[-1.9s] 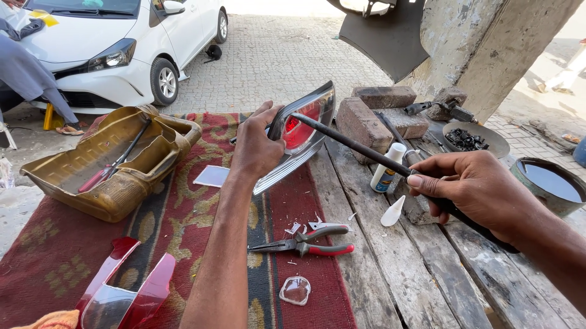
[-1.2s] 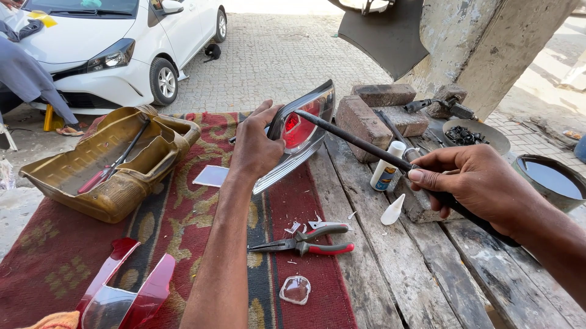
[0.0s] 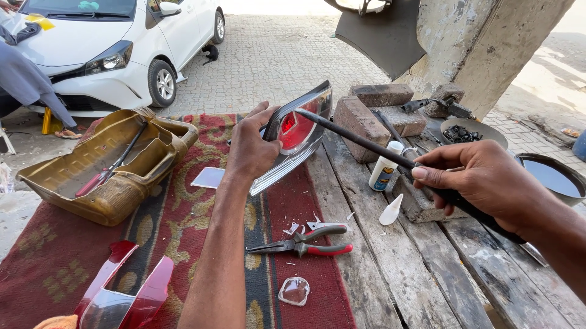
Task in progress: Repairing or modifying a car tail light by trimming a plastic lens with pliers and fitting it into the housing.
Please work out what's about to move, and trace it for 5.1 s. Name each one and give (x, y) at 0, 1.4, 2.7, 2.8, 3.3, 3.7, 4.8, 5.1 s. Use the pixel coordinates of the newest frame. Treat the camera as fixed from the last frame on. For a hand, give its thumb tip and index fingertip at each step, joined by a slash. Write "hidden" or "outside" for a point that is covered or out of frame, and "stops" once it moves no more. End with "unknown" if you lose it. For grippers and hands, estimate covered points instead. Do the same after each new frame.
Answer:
car tail light with round red lens: (292, 136) (302, 151) (305, 151) (307, 148) (308, 146) (306, 145) (306, 147) (304, 149)
long black metal rod: (407, 164) hidden (394, 145) stops
left hand: (278, 144)/(276, 106) (276, 143)/(268, 117) (292, 136)/(278, 104) (295, 129)/(285, 107) (304, 136)/(296, 132) (298, 133)/(292, 133) (301, 138)/(297, 130) (257, 113)/(256, 117)
right hand: (415, 177)/(409, 183) (371, 92)/(375, 78) (308, 125)/(309, 103) stops

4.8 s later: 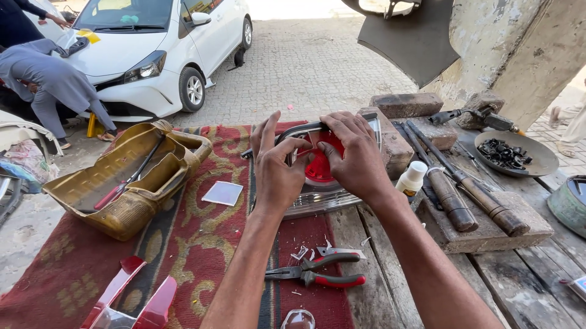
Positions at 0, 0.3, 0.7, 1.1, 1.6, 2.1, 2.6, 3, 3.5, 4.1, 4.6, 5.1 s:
car tail light with round red lens: (318, 166) (315, 168) (316, 166) (317, 165) (316, 166) (314, 169) (319, 127) (335, 126) (320, 135) (297, 152) (292, 151) (299, 145)
left hand: (313, 156)/(309, 149) (266, 130)/(266, 135) (285, 143)/(285, 133) (288, 139)/(284, 141) (289, 136)/(288, 126) (315, 172)/(303, 141) (279, 123)/(262, 116) (251, 118)/(228, 129) (314, 132)/(282, 113) (228, 132)/(231, 128) (231, 128)/(242, 120) (234, 121)/(234, 127)
right hand: (319, 145)/(320, 120) (320, 145)/(321, 119) (319, 144)/(321, 119) (317, 145)/(320, 119) (318, 145)/(320, 119) (318, 148)/(319, 122) (354, 98)/(415, 80) (331, 121)/(367, 100) (301, 130)/(334, 108) (277, 166)/(309, 113) (279, 164)/(307, 122) (289, 163)/(314, 115)

